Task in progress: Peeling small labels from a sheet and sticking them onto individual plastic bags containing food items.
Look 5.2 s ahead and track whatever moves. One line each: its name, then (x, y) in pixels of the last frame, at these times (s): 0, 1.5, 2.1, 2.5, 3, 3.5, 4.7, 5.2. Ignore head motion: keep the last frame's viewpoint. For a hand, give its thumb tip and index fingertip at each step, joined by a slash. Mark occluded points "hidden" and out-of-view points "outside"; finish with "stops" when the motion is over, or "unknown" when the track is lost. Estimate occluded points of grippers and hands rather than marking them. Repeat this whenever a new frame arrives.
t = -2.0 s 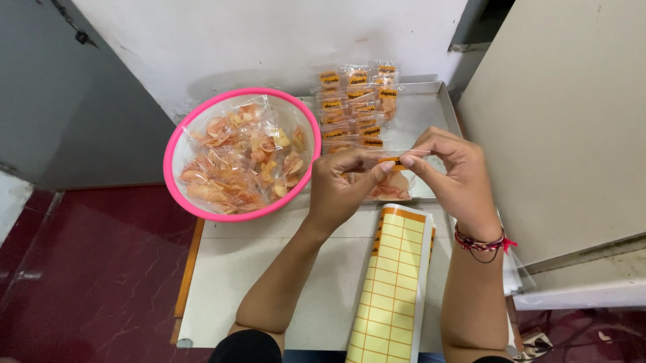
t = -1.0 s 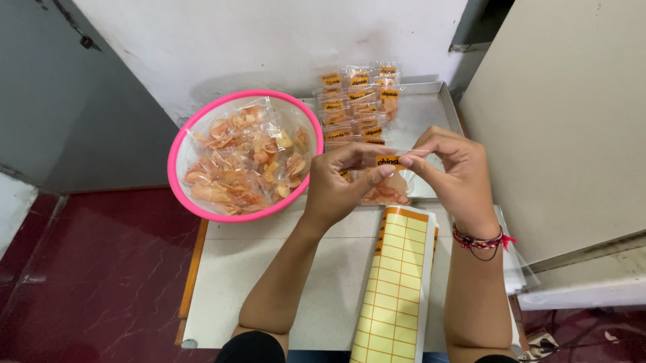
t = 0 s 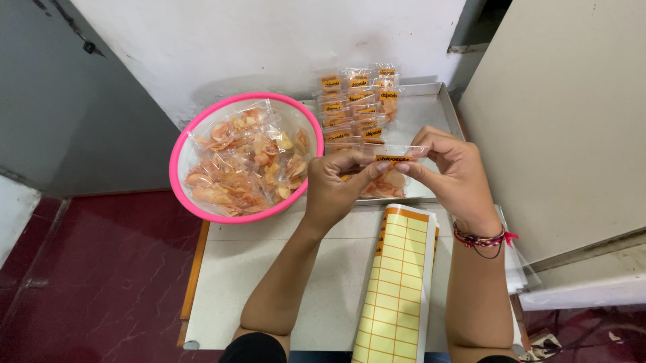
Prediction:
small clear bag of chips: (389, 175) (386, 173) (385, 165) (432, 118) (403, 117) (396, 117) (388, 129) (388, 129)
rolled yellow label sheet: (396, 288) (396, 288) (396, 288) (396, 288) (396, 288) (396, 288) (397, 309) (388, 308)
left hand: (388, 164)/(383, 165) (390, 165)/(382, 157) (378, 160)/(379, 150) (335, 142)/(362, 141) (297, 160)/(326, 167) (287, 168)/(311, 171) (381, 245)/(376, 228) (387, 268)/(380, 225)
right hand: (395, 166)/(408, 167) (397, 157)/(400, 160) (393, 177)/(401, 123) (432, 127)/(445, 120) (410, 121)/(415, 114) (401, 123)/(406, 117) (413, 253)/(423, 231) (397, 263)/(412, 246)

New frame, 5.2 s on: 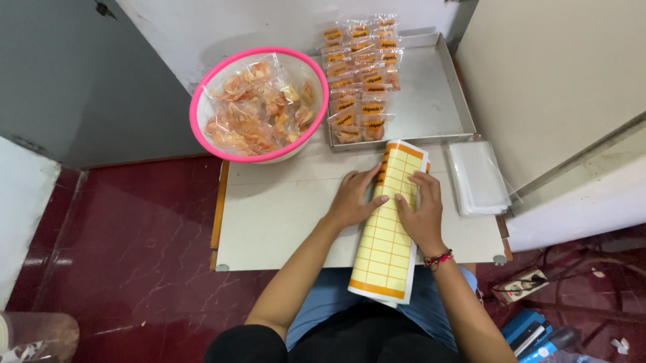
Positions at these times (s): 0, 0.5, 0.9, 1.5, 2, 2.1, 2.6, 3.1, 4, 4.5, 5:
rolled yellow label sheet: (390, 222) (375, 212) (381, 204) (381, 203) (377, 198) (378, 197) (385, 199) (382, 199) (379, 203) (379, 207) (379, 209)
left hand: (388, 198)/(381, 163) (378, 192)/(369, 156) (373, 187)/(362, 150) (371, 185)/(357, 150) (368, 181)/(360, 155) (367, 180)/(360, 154) (370, 179)/(368, 157) (369, 178)/(360, 154) (364, 175)/(366, 158) (363, 177)/(363, 165) (361, 173)/(366, 166)
right hand: (396, 193)/(409, 178) (394, 193)/(407, 176) (415, 187)/(427, 170) (408, 189)/(417, 173) (424, 188)/(414, 177) (422, 189)/(411, 176) (424, 179)/(399, 167) (405, 177)/(394, 164) (398, 182)/(389, 174) stops

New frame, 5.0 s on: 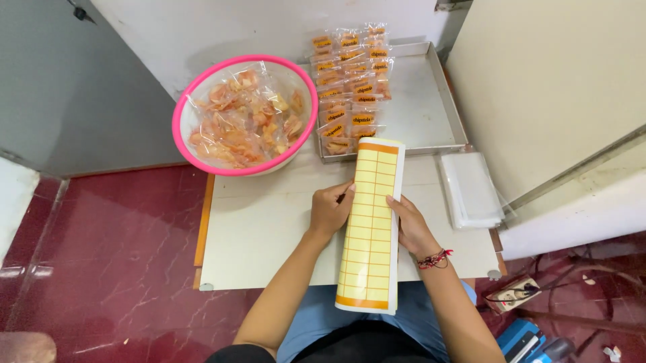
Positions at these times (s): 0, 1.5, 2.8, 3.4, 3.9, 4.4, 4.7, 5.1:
rolled yellow label sheet: (372, 225) (371, 223) (380, 225) (377, 241) stops
small orange sticker label: hidden (350, 187) (349, 182) (338, 197) (329, 193) (327, 189) (345, 175) (356, 161)
left hand: (355, 187)/(359, 180) (348, 185)/(356, 179) (336, 177)/(339, 179) (335, 181)/(348, 191) (330, 180)/(342, 196) (332, 179)/(345, 192) (333, 175)/(340, 197) (306, 115)/(309, 122)
right hand: (388, 196)/(381, 188) (389, 197)/(384, 190) (395, 197)/(417, 174) (376, 197)/(376, 192) (334, 184)/(326, 177) (331, 182)/(332, 179) (348, 170)/(348, 168) (366, 158)/(366, 157)

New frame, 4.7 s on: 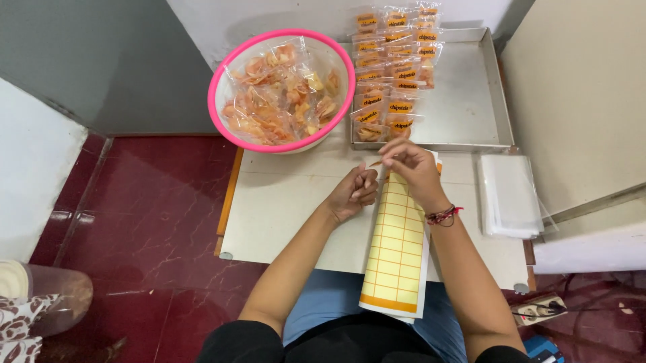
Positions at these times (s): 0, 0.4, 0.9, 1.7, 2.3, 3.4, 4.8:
small orange sticker label: (378, 163) (391, 151) (386, 147) (428, 128) (424, 114) (436, 105) (437, 107)
small clear bag of chips: (284, 55) (284, 55) (318, 68) (388, 94) (389, 176) (402, 175) (407, 162)
left hand: (365, 162)/(368, 185) (346, 96)/(348, 104) (307, 46)/(291, 34) (377, 68)/(385, 70) (391, 153)/(413, 148) (381, 151)/(427, 156) (420, 170)/(420, 165)
right hand: (382, 159)/(382, 157) (401, 148)/(402, 147) (399, 146)/(395, 147) (439, 129)/(437, 126) (419, 156)/(432, 122) (423, 154)/(446, 114) (418, 153)/(447, 117)

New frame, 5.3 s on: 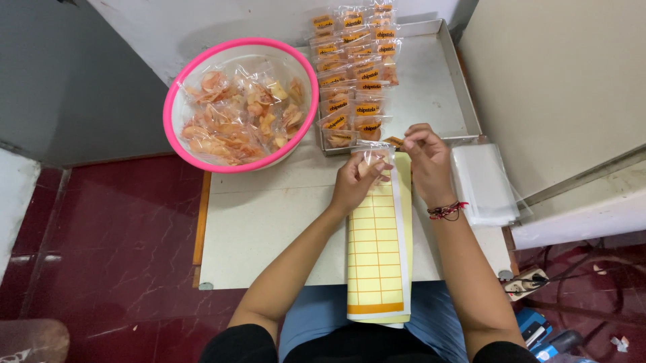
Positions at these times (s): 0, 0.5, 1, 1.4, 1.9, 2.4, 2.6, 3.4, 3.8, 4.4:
small orange sticker label: (394, 141) (380, 158) stops
left hand: (383, 164)/(382, 156) (385, 168)/(380, 154) (387, 164)/(384, 160) (389, 162)/(387, 159) (389, 161)/(388, 160) (388, 160)/(391, 167) (388, 161)/(390, 170) (388, 162)/(389, 173) (385, 162)/(389, 170) (382, 162)/(389, 162)
right hand: (406, 139)/(407, 141) (388, 155)/(392, 156) stops

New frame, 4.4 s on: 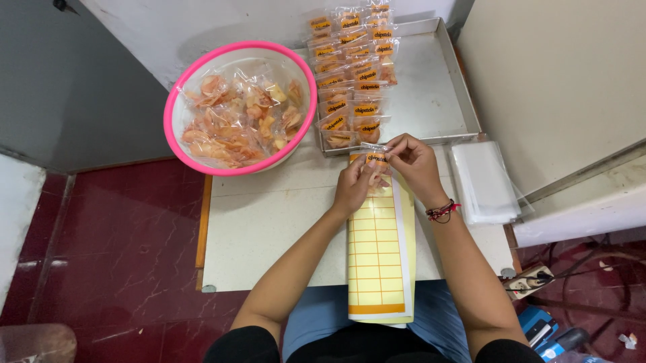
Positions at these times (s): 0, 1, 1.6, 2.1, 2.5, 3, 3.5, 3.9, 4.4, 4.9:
left hand: (379, 161)/(386, 161) (372, 159)/(379, 160) (372, 159)/(382, 164) (363, 158)/(373, 161) (361, 156)/(378, 165) (367, 156)/(367, 158) (361, 151)/(361, 159) (353, 150)/(361, 157) (376, 161)/(369, 159) (374, 157)/(371, 157)
right hand: (384, 156)/(388, 156) (382, 155)/(387, 154) (383, 154)/(390, 144) (372, 165)/(377, 148) (374, 163)/(375, 148) (377, 162)/(377, 147) (374, 167)/(372, 150) (374, 165)/(373, 149) (376, 159)/(378, 153) (381, 151)/(380, 153)

